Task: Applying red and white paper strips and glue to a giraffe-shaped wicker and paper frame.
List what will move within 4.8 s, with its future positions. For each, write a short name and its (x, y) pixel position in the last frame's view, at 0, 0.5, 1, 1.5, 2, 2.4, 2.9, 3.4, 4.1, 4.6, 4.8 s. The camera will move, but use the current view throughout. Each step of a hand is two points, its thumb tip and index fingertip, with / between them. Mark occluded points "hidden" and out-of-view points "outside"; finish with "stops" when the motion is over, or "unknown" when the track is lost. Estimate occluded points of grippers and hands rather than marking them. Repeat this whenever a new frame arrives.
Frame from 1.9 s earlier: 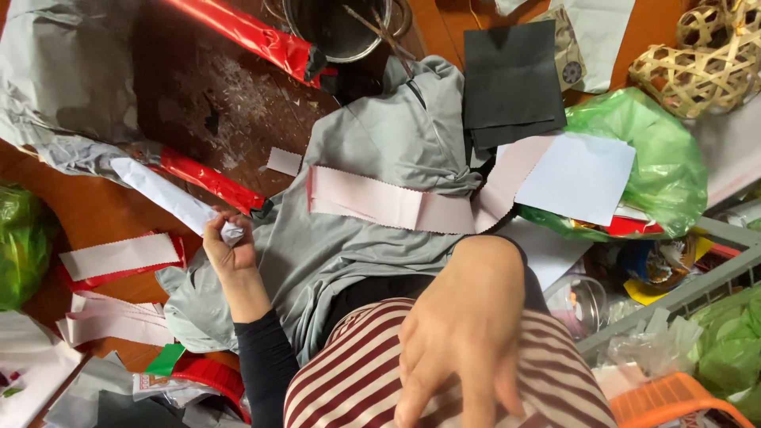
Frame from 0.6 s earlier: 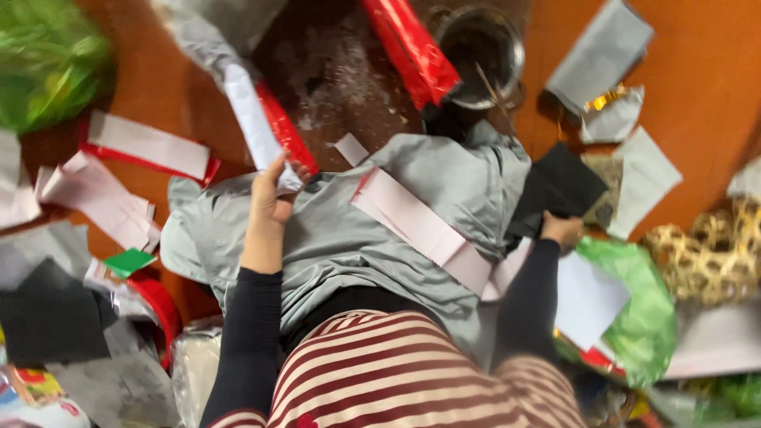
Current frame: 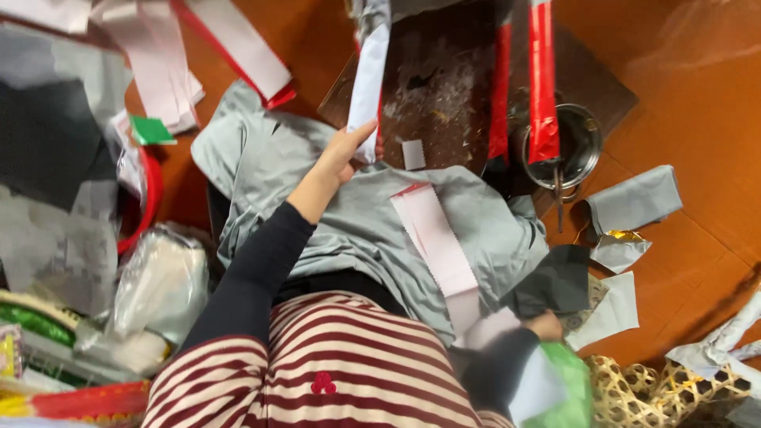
giraffe-shaped wicker and paper frame: (375, 36) (371, 54) (400, 43) stops
black paper sheet: (554, 283) (574, 221) (433, 189) (404, 188) (406, 209) (421, 217) (409, 198) (447, 218) (451, 220) (426, 223) (436, 210)
left hand: (373, 121)/(377, 130) (353, 94)/(390, 109) (393, 180)/(401, 180) (365, 173)/(372, 172) (381, 197)/(389, 185) (384, 208)/(398, 201) (374, 187)/(389, 178) (417, 204)/(420, 200) (409, 199)/(408, 201) (396, 225)/(398, 223) (390, 235)/(403, 198)
right hand: (565, 306)/(563, 320) (538, 245)/(544, 244) (472, 207)/(467, 197) (442, 181)/(442, 182) (444, 284)/(421, 231) (448, 308)/(450, 309) (454, 210)/(457, 202) (467, 230)/(466, 216) (571, 328)/(615, 340) (448, 215)/(445, 204) (442, 202)/(438, 189)

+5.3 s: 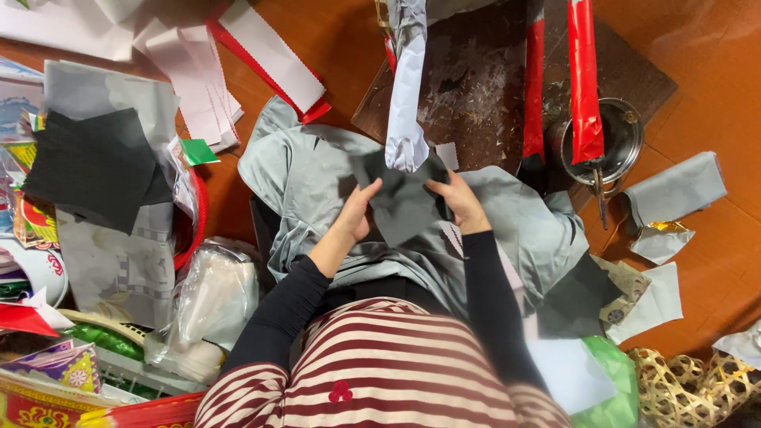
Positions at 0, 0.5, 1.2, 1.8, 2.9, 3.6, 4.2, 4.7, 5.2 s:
giraffe-shaped wicker and paper frame: (409, 42) (409, 42) (415, 36) (415, 43) (416, 68) (419, 69) (422, 76) (426, 73) (417, 68)
black paper sheet: (402, 200) (394, 177) (391, 146) (405, 150) (424, 164) (421, 155) (410, 159) stops
left hand: (377, 180)/(386, 177) (371, 158)/(395, 160) (398, 155)/(401, 146) (393, 134)/(396, 116) (423, 151)/(414, 131) (419, 145)/(417, 136) (405, 133)/(421, 140) (408, 134)/(423, 138) (413, 140)/(416, 130)
right hand: (427, 186)/(423, 172) (435, 201)/(448, 158) (411, 145)/(423, 144) (415, 134)/(423, 131) (458, 182)/(459, 176) (433, 146)/(444, 131) (413, 120)/(429, 97) (407, 108)/(435, 76) (377, 111)/(410, 66)

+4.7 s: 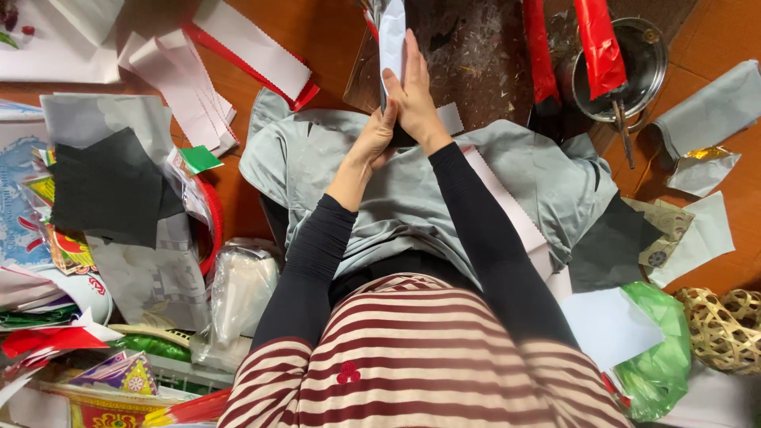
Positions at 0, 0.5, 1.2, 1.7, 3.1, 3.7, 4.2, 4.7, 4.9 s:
giraffe-shaped wicker and paper frame: (392, 26) (382, 23) (385, 38) (377, 29) outside outside outside outside outside
black paper sheet: (398, 128) (396, 129) (390, 131) (384, 128) (387, 125) (389, 139) (394, 141) (407, 152) (407, 152)
long red paper strip with white back: (511, 214) (511, 214) (511, 214) (511, 214) (541, 169) (460, 177) (469, 185) (471, 188) (485, 175)
left hand: (389, 99)/(411, 100) (394, 104)/(402, 92) (399, 115)/(403, 120) (396, 114)/(394, 118) (397, 114)/(394, 113) (376, 101)/(402, 94) (370, 86)/(395, 111) (378, 120)/(384, 113) (381, 125)/(387, 120)
right hand: (384, 70)/(410, 28) (355, 81)/(379, 22) (379, 159)/(414, 103) (464, 189)/(486, 155) (572, 86)/(576, 79) (389, 117)/(372, 96) (389, 144)/(367, 125) (402, 167)/(406, 144) (427, 160)/(412, 178)

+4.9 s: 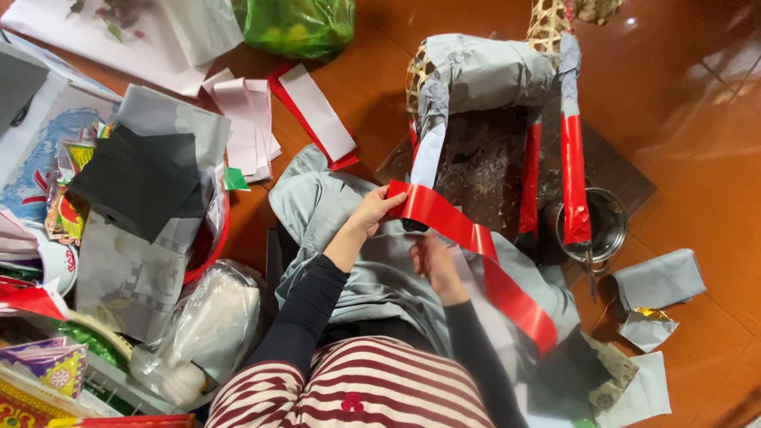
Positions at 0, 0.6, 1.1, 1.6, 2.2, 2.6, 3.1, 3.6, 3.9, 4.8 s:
giraffe-shaped wicker and paper frame: (487, 77) (436, 126) (434, 143) (430, 144) (434, 142) (433, 142) (436, 132) (444, 121) (456, 111) (445, 115)
long red paper strip with white back: (485, 247) (504, 204) (518, 197) (509, 210) (527, 222) (526, 225) (552, 195) (528, 172) (508, 169) (414, 114)
left hand: (404, 192)/(409, 191) (401, 191)/(406, 194) (422, 197)/(420, 184) (433, 200)/(426, 186) (433, 203)/(427, 191) (432, 204)/(426, 190) (434, 212)/(426, 193) (436, 210)/(429, 197) (411, 189)/(433, 202) (397, 126)/(376, 94)
right hand: (432, 232)/(415, 243) (455, 205)/(446, 212) (455, 204)/(448, 200) (431, 232)/(426, 234) (426, 226)/(427, 232) (427, 222)/(427, 222) (500, 206)/(502, 195) (436, 209)/(457, 193) (420, 196)/(450, 184) (406, 191)/(435, 167)

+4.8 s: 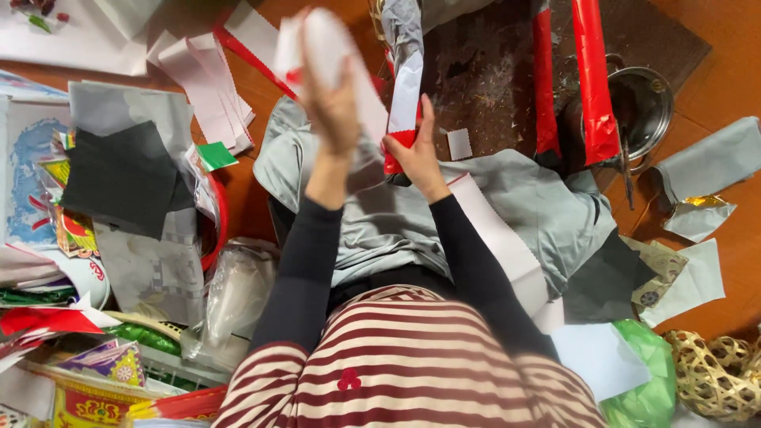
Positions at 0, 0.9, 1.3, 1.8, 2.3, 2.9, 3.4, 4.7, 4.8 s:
giraffe-shaped wicker and paper frame: (414, 30) (416, 31) (434, 15) outside outside outside outside outside outside
long red paper strip with white back: (339, 65) (491, 76) (479, 79) (386, 111) (349, 95) (347, 116) (357, 23) (456, 96) (451, 102)
left hand: (354, 63)/(314, 29) (424, 142)/(410, 128) (428, 151)/(396, 108) (395, 136)/(348, 104) (388, 144)/(368, 116) (374, 133)/(381, 152) (388, 53)/(377, 44) (421, 123)/(400, 100) (429, 144)/(404, 103)
right hand: (387, 137)/(416, 100) (429, 141)/(424, 153) (401, 105)/(395, 130) (414, 108)/(403, 118) (410, 107)/(396, 114) (410, 100)/(397, 110) (403, 108)/(420, 79) (413, 115)/(419, 99) (397, 99)/(405, 107)

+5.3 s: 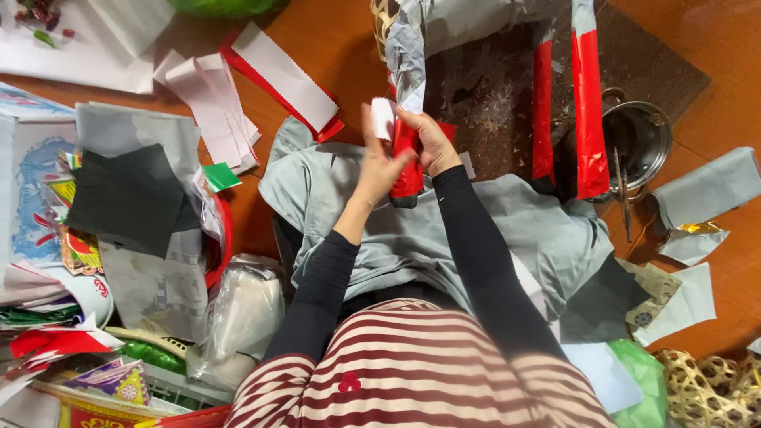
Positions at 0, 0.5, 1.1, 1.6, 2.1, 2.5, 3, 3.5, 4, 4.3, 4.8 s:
giraffe-shaped wicker and paper frame: (470, 24) (464, 17) (461, 3) outside outside outside outside outside outside outside outside
long red paper strip with white back: (398, 128) (348, 42) (449, 88) (409, 93) (391, 118) (395, 107) (401, 111) (402, 113) (385, 120) (395, 111) (391, 106)
glue brush stick: (622, 196) (622, 196) (622, 196) (622, 196) (622, 196) (622, 196) (627, 173) (654, 173) (521, 198) (474, 143) (395, 62)
left hand: (414, 153)/(364, 103) (380, 64)/(332, 23) (413, 114)/(398, 97) (409, 116)/(389, 95) (417, 135)/(367, 84) (386, 52)/(343, 4) (393, 38)/(386, 24) (399, 32)/(392, 26) (371, 19)/outside (369, 25)/outside (372, 49)/outside
right hand: (399, 108)/(390, 107) (379, 123)/(421, 79) (425, 102)/(419, 100) (405, 89)/(398, 82) (403, 68)/(377, 78) (416, 76)/(392, 88) (589, 192)/(609, 180) (629, 214)/(636, 206) (532, 184)/(518, 177) (484, 170)/(470, 165) (429, 96)/(421, 80)

